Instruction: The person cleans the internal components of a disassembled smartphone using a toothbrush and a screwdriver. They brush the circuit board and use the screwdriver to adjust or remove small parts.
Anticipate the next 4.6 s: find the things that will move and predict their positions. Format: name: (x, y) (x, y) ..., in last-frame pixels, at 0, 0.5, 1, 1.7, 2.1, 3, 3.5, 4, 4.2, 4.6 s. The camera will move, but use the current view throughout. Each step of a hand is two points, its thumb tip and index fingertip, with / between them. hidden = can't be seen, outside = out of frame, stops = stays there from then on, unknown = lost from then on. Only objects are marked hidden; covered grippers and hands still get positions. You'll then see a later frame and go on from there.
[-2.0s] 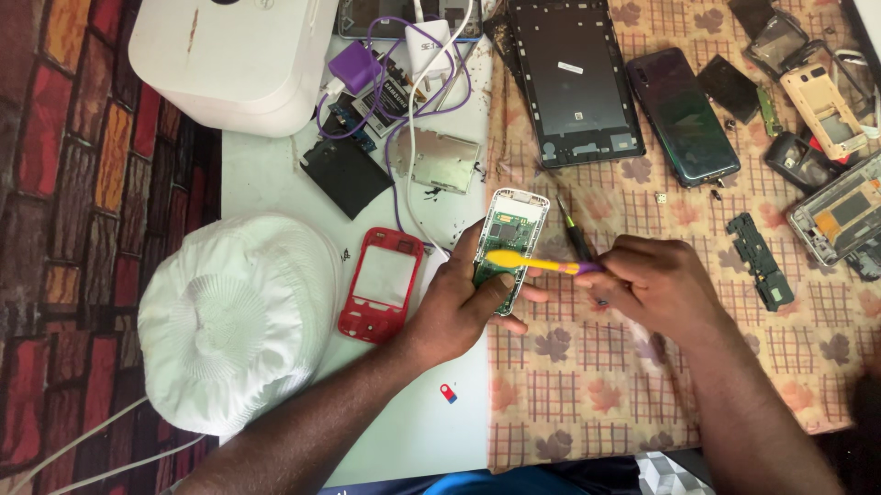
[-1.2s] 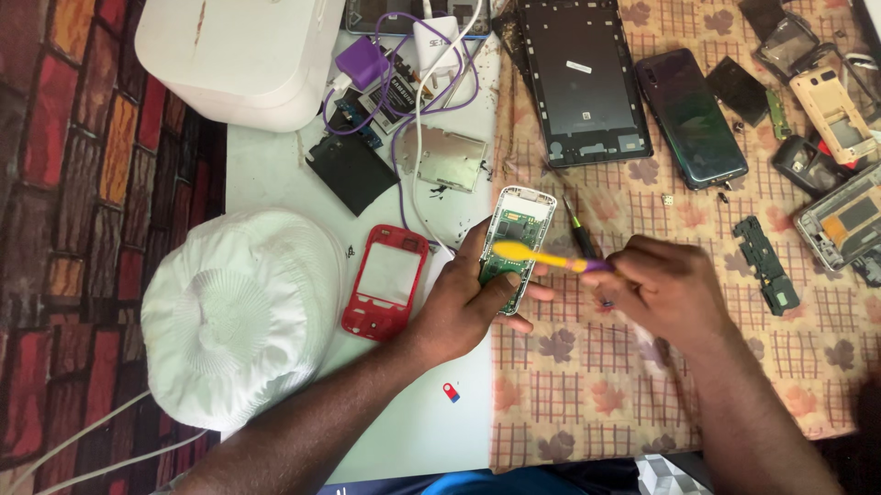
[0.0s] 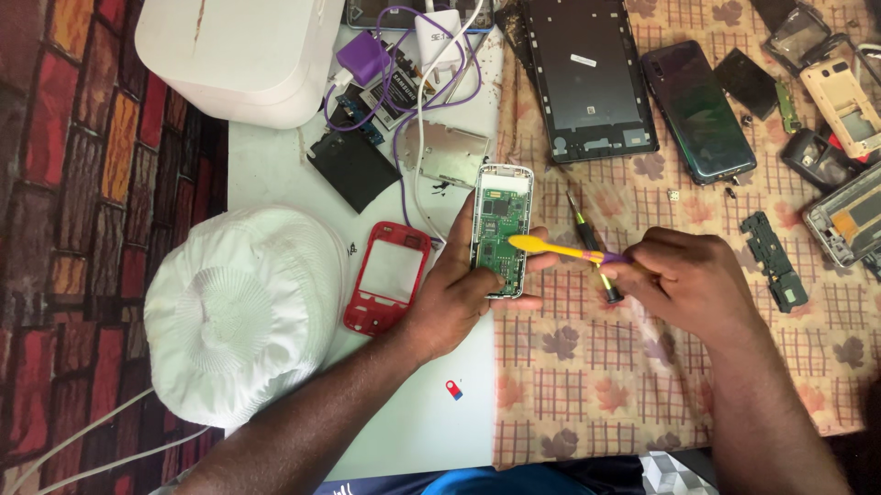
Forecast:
white phone body with green circuit board: (501, 231) (507, 235) (514, 243) (510, 237) (508, 237) (486, 242) (486, 240) (482, 239) (487, 241) (490, 245)
yellow and purple toothbrush: (606, 257) (603, 246) (609, 252) (605, 256) (607, 244) (586, 285) (570, 288) (586, 281) (592, 279) (579, 280)
left hand: (494, 283)/(481, 187) (497, 289)/(491, 191) (497, 301)/(500, 195) (495, 293)/(495, 191) (498, 290)/(492, 191) (481, 239)/(484, 201) (482, 234)/(488, 200) (482, 230)/(488, 200) (484, 231)/(491, 202) (489, 236)/(498, 202)
right hand: (603, 275)/(625, 272) (604, 267)/(627, 269) (612, 266)/(634, 273) (606, 268)/(636, 272) (608, 258)/(642, 265) (590, 305)/(618, 295) (575, 301)/(603, 295) (595, 299)/(621, 290) (592, 300)/(607, 289) (577, 294)/(605, 292)

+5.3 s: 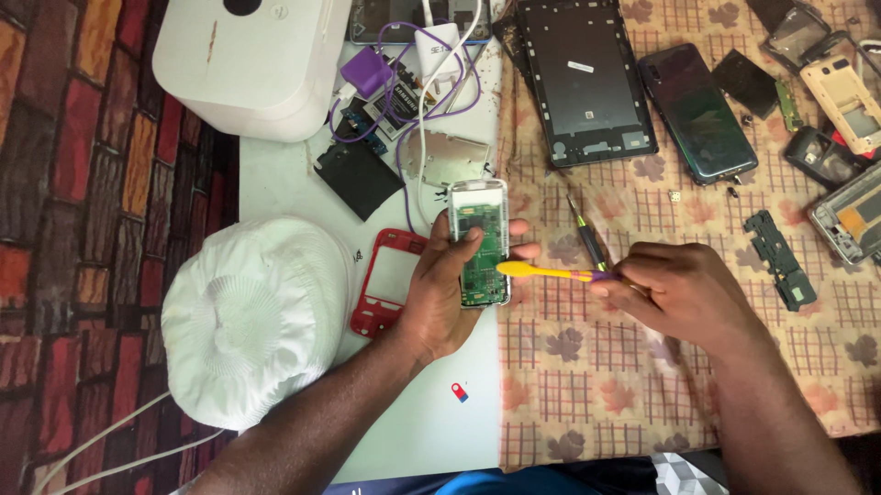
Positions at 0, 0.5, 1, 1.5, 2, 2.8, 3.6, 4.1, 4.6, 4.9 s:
white phone body with green circuit board: (480, 243) (489, 254) (523, 273) (561, 249) (558, 249) (521, 222) (533, 234) (528, 230) (524, 225) (527, 222)
yellow and purple toothbrush: (595, 275) (609, 277) (582, 295) (606, 258) (593, 256) (616, 244) (602, 254) (629, 237) (613, 258) (639, 233)
left hand: (478, 230)/(487, 203) (494, 244)/(503, 206) (523, 276)/(537, 229) (542, 294)/(548, 248) (539, 295)/(546, 241) (514, 267)/(519, 222) (518, 273)/(510, 222) (515, 272)/(508, 220) (511, 266)/(504, 212) (511, 267)/(505, 211)
right hand: (601, 296)/(633, 289) (586, 296)/(598, 289) (559, 308)/(560, 285) (585, 279)/(587, 273) (577, 284)/(573, 271) (630, 260)/(625, 248) (613, 262)/(625, 249) (643, 254)/(654, 239) (632, 269)/(635, 256) (647, 247)/(657, 229)

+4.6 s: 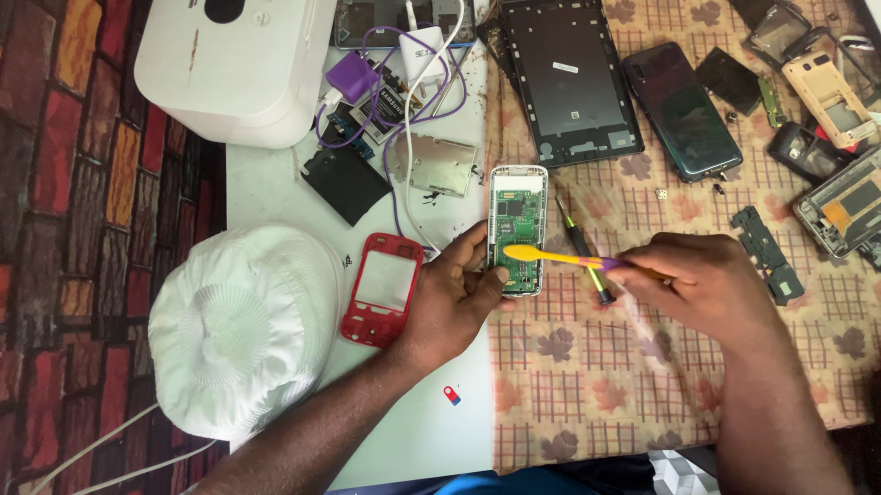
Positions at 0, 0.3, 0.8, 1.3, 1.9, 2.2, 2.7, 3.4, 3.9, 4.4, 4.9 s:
yellow and purple toothbrush: (604, 263) (630, 237) (619, 246) (588, 253) (608, 244) (599, 247) (603, 242) (624, 229) (628, 221) (621, 230) (624, 230)
right hand: (623, 273)/(626, 261) (637, 251)/(647, 234) (618, 253)/(629, 239) (593, 266)/(604, 247) (606, 251)/(618, 240) (614, 249)/(625, 234) (616, 244)/(630, 230) (635, 233)/(646, 225) (635, 227)/(642, 224) (630, 234)/(634, 229) (635, 233)/(641, 229)

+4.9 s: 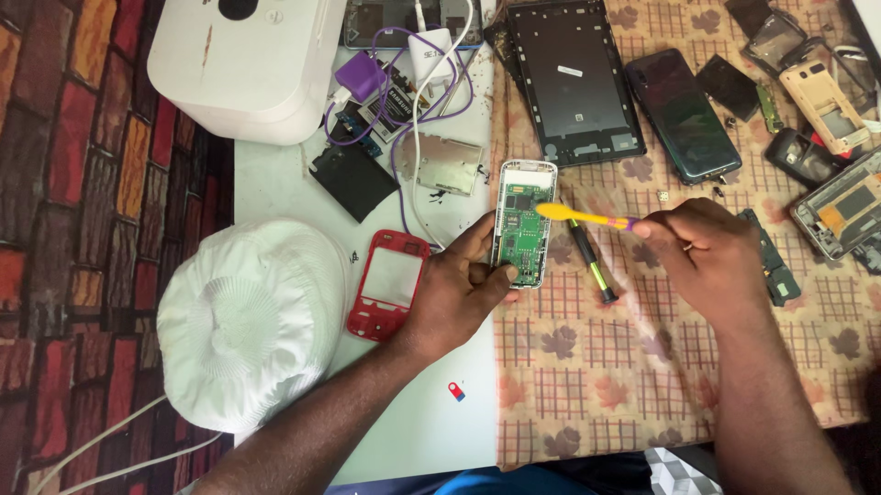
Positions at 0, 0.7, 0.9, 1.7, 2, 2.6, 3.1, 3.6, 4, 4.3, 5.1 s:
yellow and purple toothbrush: (629, 223) (607, 236) (610, 233) (606, 236) (614, 234) (614, 244) (598, 247) stops
left hand: (509, 270)/(494, 209) (514, 277)/(492, 200) (523, 282)/(496, 199) (514, 279)/(490, 197) (509, 279)/(487, 196) (512, 270)/(489, 193) (519, 282)/(495, 204) (521, 281)/(503, 214) (520, 284)/(512, 215) (515, 281)/(508, 216) (504, 267)/(508, 215)
right hand: (640, 226)/(646, 222) (616, 240)/(628, 234) (619, 236)/(630, 232) (615, 242)/(626, 236) (624, 238)/(635, 233) (620, 249)/(632, 240) (605, 254)/(615, 248) stops

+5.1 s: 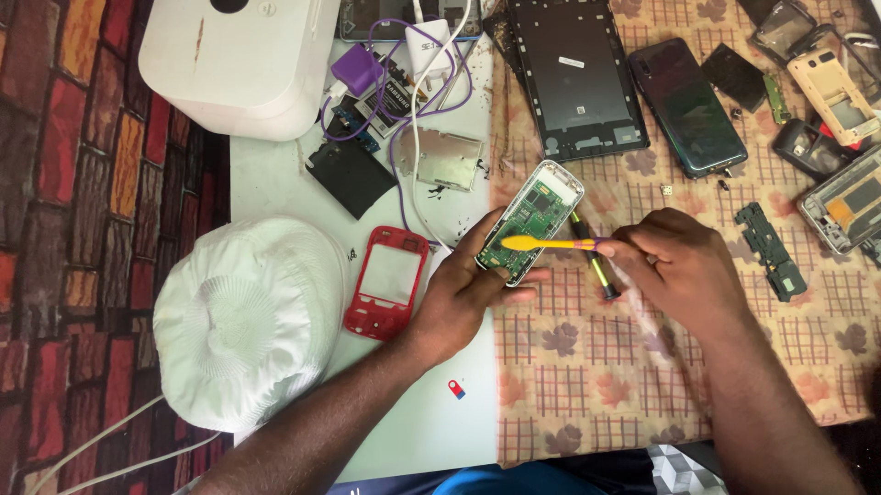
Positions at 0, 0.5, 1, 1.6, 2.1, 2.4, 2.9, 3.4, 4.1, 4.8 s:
yellow and purple toothbrush: (595, 243) (591, 247) (604, 244) (598, 257) (603, 255) (597, 255) (585, 254) (619, 239) (627, 228) (612, 248)
left hand: (505, 264)/(509, 211) (506, 274)/(516, 211) (506, 270)/(509, 210) (504, 266)/(501, 201) (504, 264)/(502, 200) (502, 262)/(501, 201) (505, 254)/(500, 199) (502, 253)/(496, 198) (502, 261)/(504, 205) (505, 262)/(512, 207)
right hand: (606, 251)/(617, 247) (603, 249)/(617, 245) (612, 248)/(626, 243) (608, 259)/(615, 254) (611, 257)/(616, 248) (606, 258)/(614, 255) (591, 257)/(608, 259) (625, 246)/(632, 241) (631, 234)/(646, 234) (625, 249)/(632, 241)

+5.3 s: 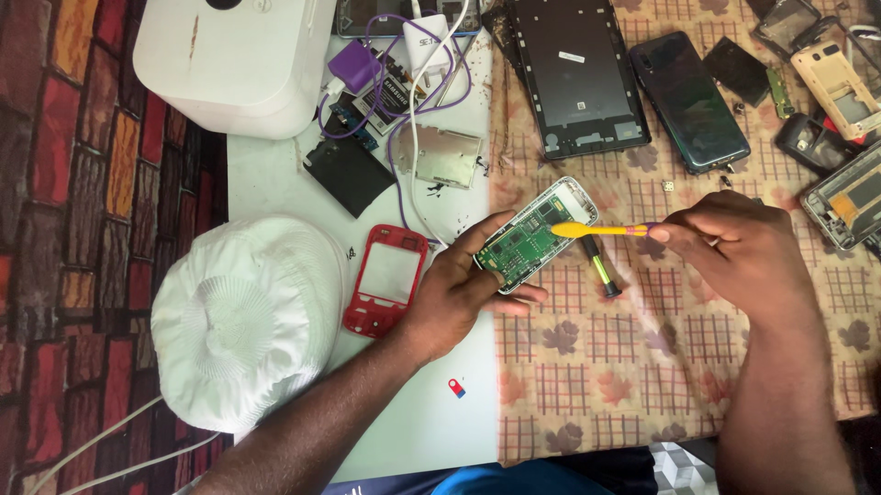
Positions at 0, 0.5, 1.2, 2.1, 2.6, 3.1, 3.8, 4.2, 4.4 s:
white phone body with green circuit board: (535, 235) (538, 241) (539, 249) (545, 258) (513, 217) (514, 229) (499, 239) (497, 251) (496, 255)
yellow and purple toothbrush: (647, 230) (633, 245) (646, 242) (638, 233) (626, 199) (609, 207) stops
black and green screwdriver: (589, 242) (589, 242) (589, 242) (589, 242) (589, 242) (589, 242) (600, 260) (624, 282) (615, 291)
left hand: (497, 277)/(514, 215) (498, 281)/(517, 219) (493, 281)/(519, 227) (504, 280)/(524, 234) (471, 262)/(487, 197) (484, 285)/(487, 201) (491, 268)/(483, 225) (502, 260)/(497, 223) (502, 263)/(496, 226)
right hand: (659, 236)/(665, 227) (640, 251)/(645, 237) (660, 244)/(660, 235) (649, 235)/(654, 222) (654, 210)/(657, 199) (594, 245)/(607, 222) (602, 277)/(593, 249) (596, 280)/(604, 255) (580, 288)/(596, 264)

